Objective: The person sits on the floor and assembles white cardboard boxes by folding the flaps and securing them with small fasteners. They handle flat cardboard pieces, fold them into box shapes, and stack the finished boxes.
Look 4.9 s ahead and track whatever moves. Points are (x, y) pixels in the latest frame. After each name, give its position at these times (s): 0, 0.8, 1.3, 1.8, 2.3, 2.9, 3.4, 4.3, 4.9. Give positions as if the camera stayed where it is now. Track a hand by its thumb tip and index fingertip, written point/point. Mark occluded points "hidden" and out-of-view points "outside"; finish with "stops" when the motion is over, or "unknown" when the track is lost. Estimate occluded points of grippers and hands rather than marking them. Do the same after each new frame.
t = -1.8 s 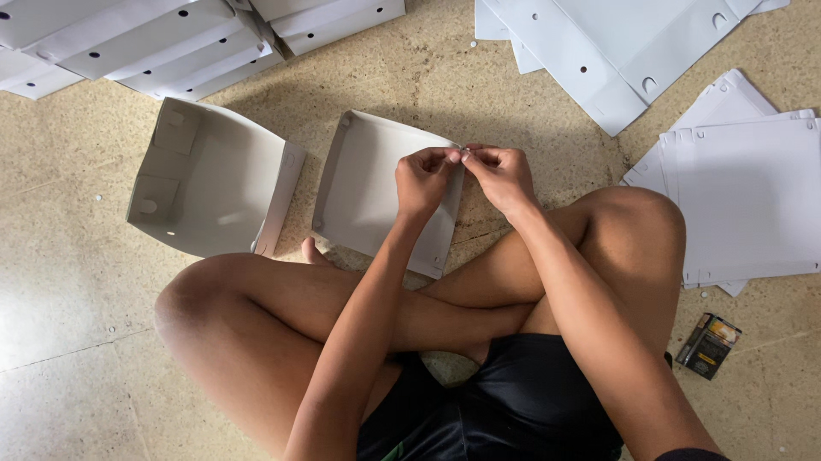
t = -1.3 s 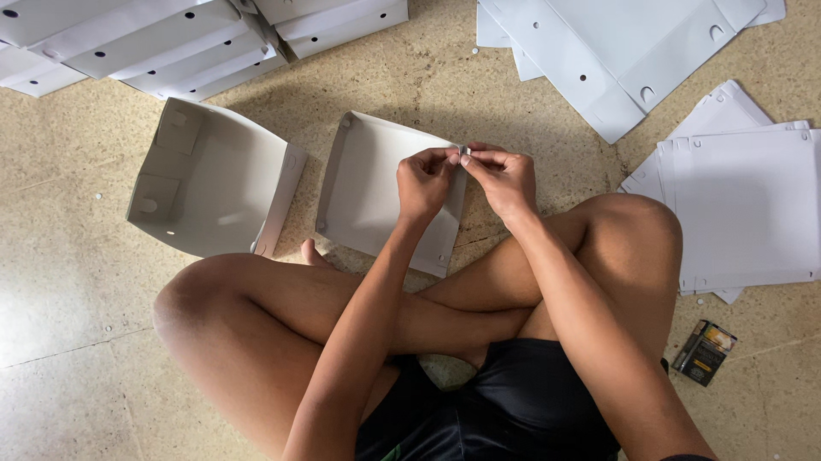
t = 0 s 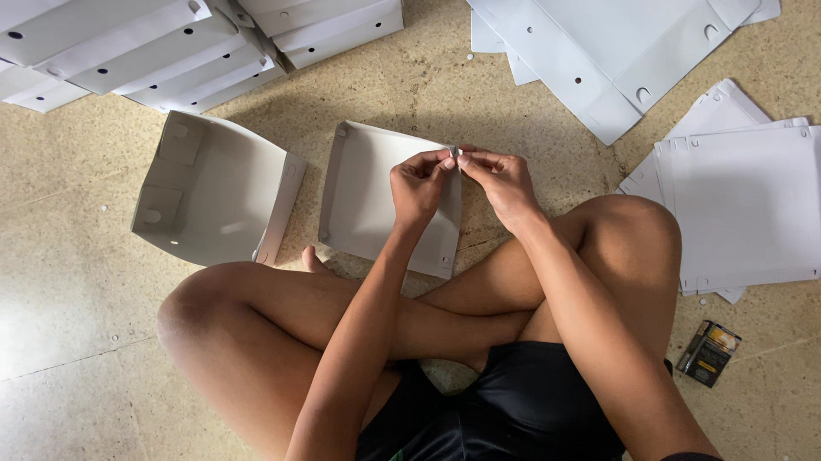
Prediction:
shallow white cardboard lid: (391, 199) (388, 197) (390, 197) (379, 198) (384, 198) (387, 196) (389, 194) (414, 179) (398, 163)
left hand: (456, 158)/(452, 153) (452, 154)/(450, 150) (450, 156)/(454, 152) (441, 158)/(442, 160) (449, 164)/(449, 154) (447, 160)/(449, 156) (444, 157)/(448, 144) (432, 256)/(430, 213) (439, 235)/(438, 220)
right hand: (456, 159)/(456, 155) (453, 155)/(454, 156) (452, 160)/(456, 155) (451, 165)/(453, 158) (460, 159)/(459, 157) (461, 155)/(463, 153) (458, 154)/(459, 152) (491, 159)/(495, 168) (452, 200)/(457, 204)

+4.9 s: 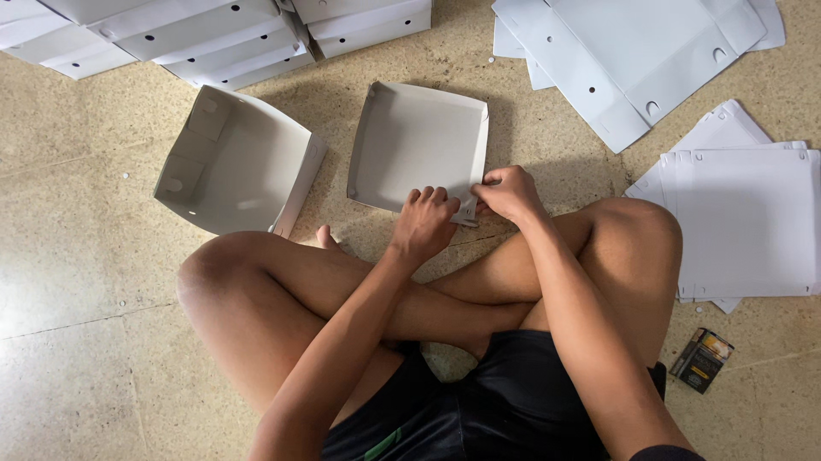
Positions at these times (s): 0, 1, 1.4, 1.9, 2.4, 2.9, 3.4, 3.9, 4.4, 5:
shallow white cardboard lid: (418, 152) (415, 143) (412, 138) (414, 137) (411, 141) (412, 142) (410, 141) (403, 134) (401, 138) (397, 139)
left hand: (451, 226)/(452, 211) (462, 209)/(456, 212) (458, 199)/(454, 204) (458, 214)/(454, 211) (463, 215)/(462, 206) (460, 202)/(457, 205) (463, 197)/(462, 202) (453, 188)/(450, 189) (465, 175)/(462, 166) (462, 181)/(459, 167)
right hand: (468, 192)/(471, 196) (459, 197)/(461, 189) (461, 189)/(462, 187) (467, 186)/(470, 183) (463, 187)/(470, 189) (467, 192)/(465, 193) (465, 190)/(465, 191) (456, 191)/(457, 185) (471, 177)/(471, 155) (467, 179)/(470, 154)

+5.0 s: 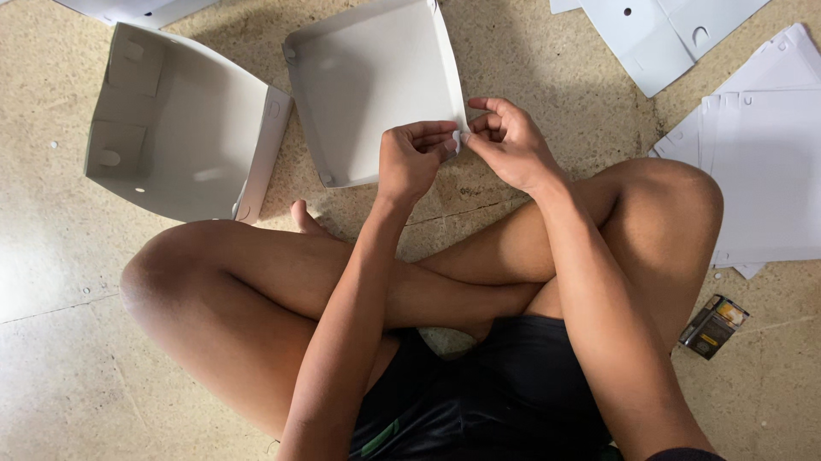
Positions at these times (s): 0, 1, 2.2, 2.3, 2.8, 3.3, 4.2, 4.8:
left hand: (458, 143)/(455, 125) (475, 120)/(459, 126) (456, 139)/(458, 142) (451, 135)/(461, 138) (459, 152)/(455, 142) (463, 140)/(465, 138) (454, 139)/(457, 136) (456, 140)/(460, 142)
right hand: (464, 140)/(468, 106) (471, 123)/(470, 88) (468, 139)/(465, 119) (468, 136)/(465, 116) (467, 130)/(460, 113) (466, 137)/(462, 109) (461, 137)/(460, 110) (465, 134)/(467, 119)

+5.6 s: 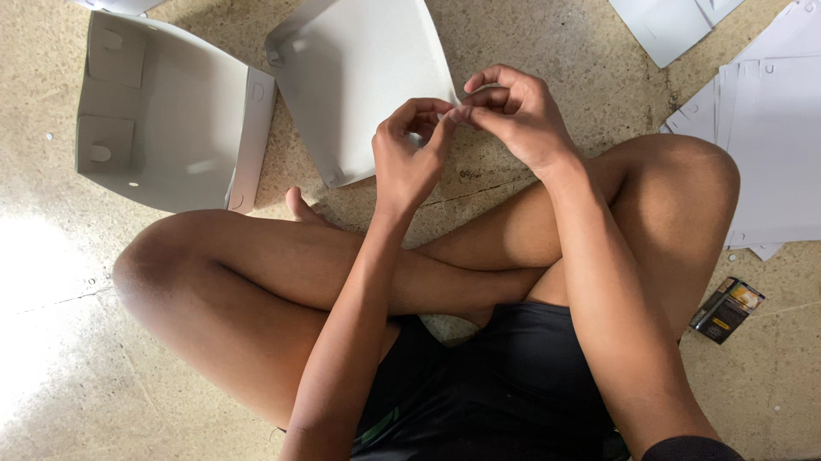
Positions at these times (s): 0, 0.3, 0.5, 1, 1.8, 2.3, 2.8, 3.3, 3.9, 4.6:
shallow white cardboard lid: (362, 82) (361, 80) (361, 79) (361, 83) (359, 83) (369, 76) (379, 59) (375, 55) (372, 54) (365, 56)
left hand: (454, 112)/(453, 109) (453, 112)/(454, 105) (447, 114)/(453, 110) (454, 117)/(451, 117) (455, 119)/(450, 118) (450, 141)/(437, 122) (431, 152)/(427, 126) (435, 135)/(417, 101) (441, 135)/(401, 93) (433, 117)/(413, 100)
right hand: (460, 111)/(468, 93) (462, 108)/(473, 92) (463, 109)/(475, 93) (460, 118)/(462, 101) (464, 116)/(452, 107) (448, 137)/(452, 136) (440, 143)/(445, 140) (442, 129)/(453, 111) (446, 128)/(454, 109) (445, 116)/(448, 92)

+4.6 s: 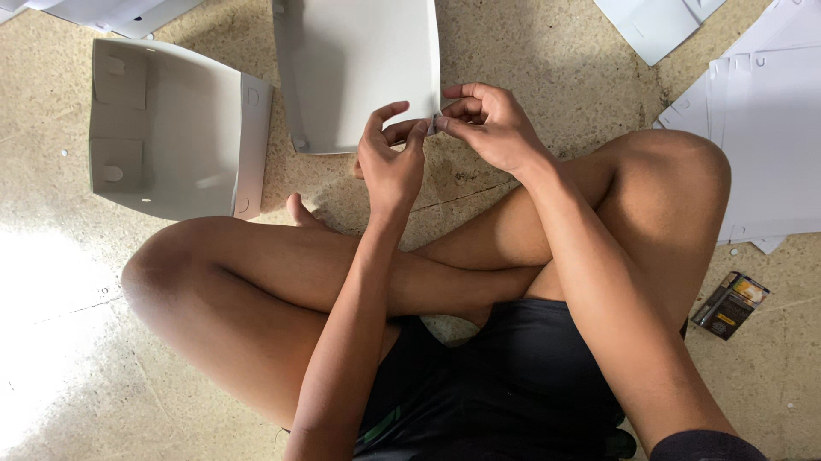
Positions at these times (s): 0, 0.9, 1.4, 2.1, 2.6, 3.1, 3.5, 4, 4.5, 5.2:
shallow white cardboard lid: (357, 65) (358, 64) (350, 83) (353, 92) (352, 98) (357, 110) (353, 110) (354, 110) (349, 113) (355, 103)
left hand: (424, 120)/(404, 105) (434, 120)/(442, 124) (431, 124)/(442, 126) (431, 136)/(435, 137) (427, 132)/(438, 134) (435, 140)/(441, 151) (441, 134)/(444, 140) (449, 130)/(450, 124) (439, 131)/(445, 124) (442, 142)/(429, 116)
right hand: (437, 119)/(440, 97) (443, 115)/(451, 91) (441, 117)/(449, 96) (443, 131)/(446, 120) (446, 128)/(445, 130) (441, 158)/(454, 144) (453, 132)/(448, 131) (457, 126)/(450, 124) (447, 124)/(448, 127) (450, 131)/(452, 138)

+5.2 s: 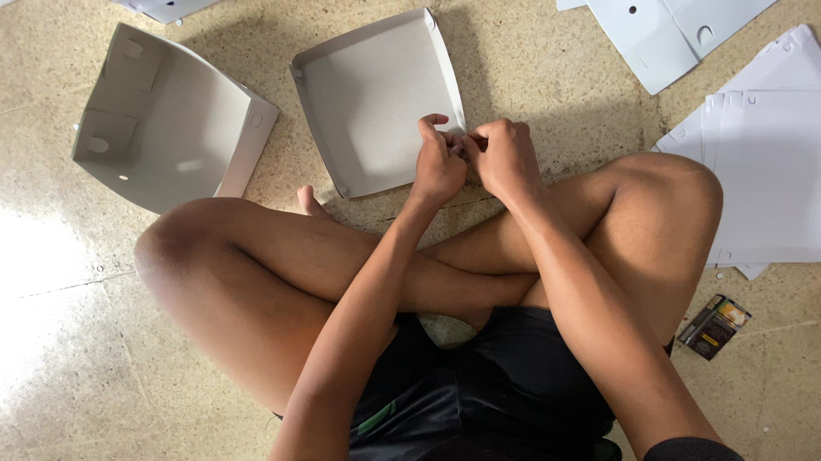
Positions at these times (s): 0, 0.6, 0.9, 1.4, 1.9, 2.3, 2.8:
shallow white cardboard lid: (378, 104) (403, 91) (422, 72) (437, 65) (461, 38) outside outside
deep white cardboard box: (173, 123) (173, 123) (173, 123) (189, 134) (253, 116) (334, 83) (373, 66)
left hand: (456, 149)/(446, 124) (393, 141)/(328, 129) (413, 149)/(366, 121) (291, 125)/(235, 83) (341, 153)/(357, 139) (403, 171)/(341, 99) (371, 133)/(298, 87)
right hand: (467, 138)/(468, 145) (490, 124)/(496, 127) (500, 126)/(502, 129) (500, 114)/(504, 114) (539, 73)/(534, 81) (553, 78)/(579, 39) (535, 82)/(567, 30)

